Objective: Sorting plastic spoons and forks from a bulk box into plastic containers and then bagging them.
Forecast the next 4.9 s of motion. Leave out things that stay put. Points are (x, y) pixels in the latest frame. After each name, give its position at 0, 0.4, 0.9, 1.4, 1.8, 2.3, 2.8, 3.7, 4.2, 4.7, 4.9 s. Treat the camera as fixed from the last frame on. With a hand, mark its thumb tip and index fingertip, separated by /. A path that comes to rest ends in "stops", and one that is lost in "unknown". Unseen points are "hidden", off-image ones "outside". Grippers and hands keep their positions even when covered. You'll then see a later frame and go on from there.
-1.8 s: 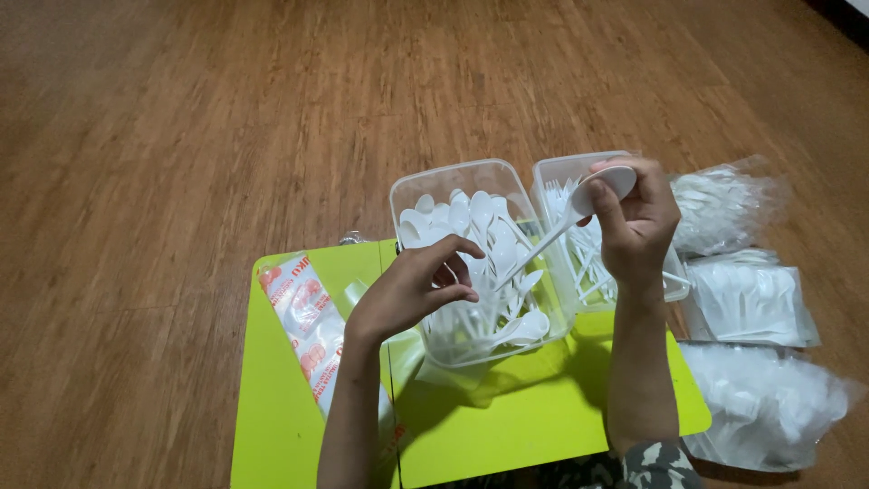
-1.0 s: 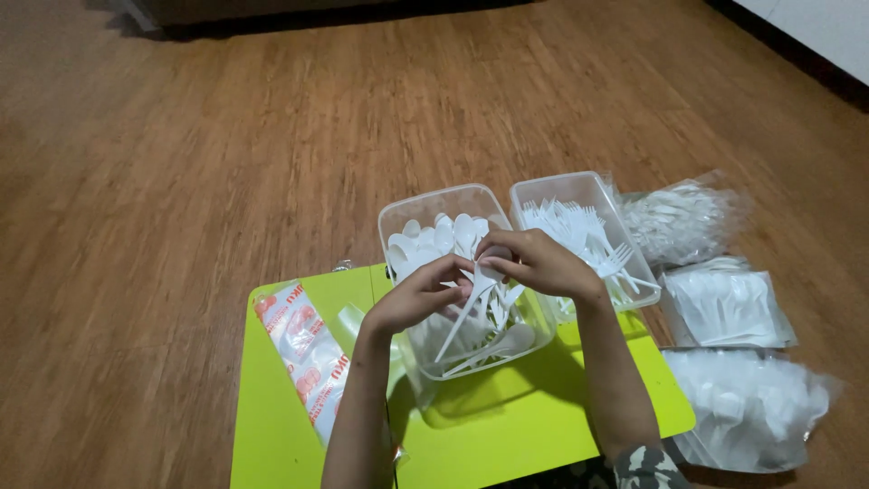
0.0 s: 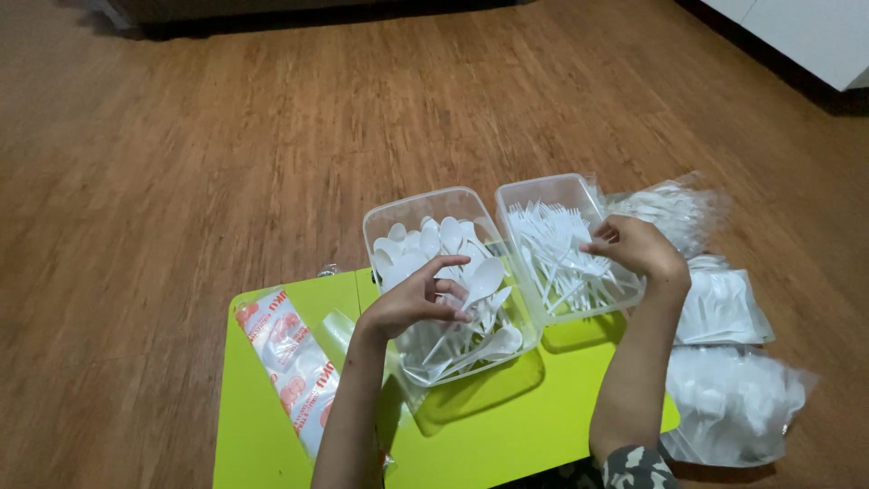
white plastic spoon: (462, 311) (462, 315) (461, 312) (464, 310) (466, 307) (467, 307) (456, 311) (442, 316) (425, 331) (420, 327) (432, 339)
white plastic fork: hidden (587, 260) (583, 251) (567, 230) (533, 241) (488, 263) (461, 290) (438, 312) (418, 332) (415, 327) (429, 338)
small clear plastic bag: (434, 345) (435, 349) (432, 346) (434, 346) (433, 346) (434, 344) (431, 340) (426, 335) (415, 342) (407, 344) (406, 349)
left hand: (460, 319)/(467, 261) (459, 323)/(470, 267) (458, 321)/(470, 266) (466, 320)/(474, 267) (466, 325)/(468, 258) (471, 324)/(471, 257) (466, 315)/(463, 254) (455, 306)/(446, 244) (450, 298)/(442, 239) (443, 304)/(437, 238) (447, 308)/(438, 238)
right hand: (586, 252)/(598, 241) (599, 264)/(603, 257) (614, 243)/(608, 230) (622, 179)/(639, 184) (568, 193)/(580, 193) (519, 214)/(528, 208) (495, 259)/(482, 235) (476, 271)/(465, 260) (458, 291)/(446, 275) (452, 309)/(436, 294) (452, 307)/(432, 300)

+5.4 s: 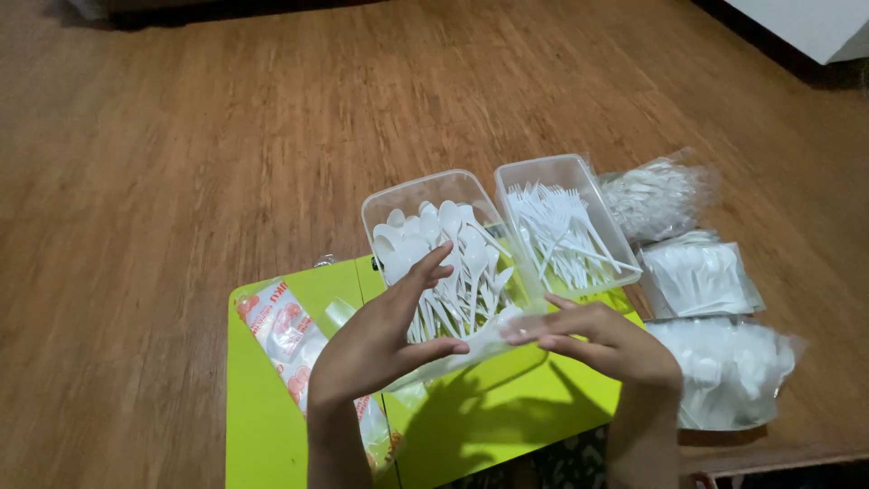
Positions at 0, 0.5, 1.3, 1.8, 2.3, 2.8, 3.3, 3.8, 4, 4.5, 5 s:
white plastic spoon: (459, 359) (692, 339) (552, 366) (571, 365) (583, 390) (573, 397) (577, 393) (567, 394) (563, 387) (561, 379) (558, 365)
white plastic fork: (459, 353) (690, 332) (543, 354) (551, 345) (566, 359) (560, 361) (559, 355) (561, 358) (557, 355) (553, 350) (555, 341)
small clear plastic bag: (455, 359) (690, 338) (554, 356) (562, 348) (576, 366) (575, 370) (575, 365) (565, 369) (559, 366) (554, 361) (556, 352)
left hand: (463, 347)/(446, 239) (422, 309)/(392, 238) (474, 342)/(460, 268) (555, 400)/(550, 383) (541, 411)/(540, 367) (541, 405)/(532, 366) (533, 388)/(540, 364) (547, 404)/(538, 380) (556, 402)/(544, 381) (556, 391)/(535, 366) (560, 406)/(531, 355)
right hand: (540, 340)/(514, 340) (671, 384)/(675, 362) (514, 426)/(511, 413) (565, 397)/(569, 381) (566, 376)/(560, 356) (560, 378)/(564, 370) (551, 382)/(556, 368) (576, 377)/(577, 361) (574, 371)/(574, 363) (575, 365)/(572, 353) (557, 378)/(557, 359)

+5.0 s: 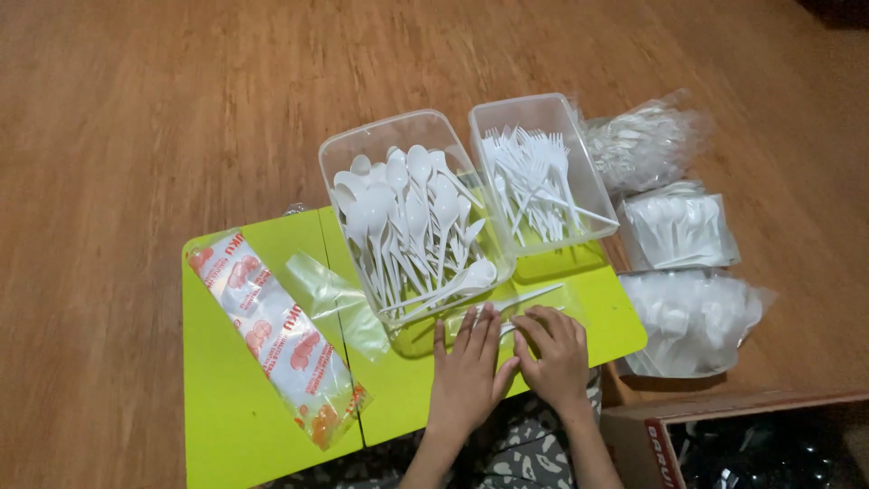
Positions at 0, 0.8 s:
right hand: (517, 335)/(518, 317) (536, 318)/(551, 276)

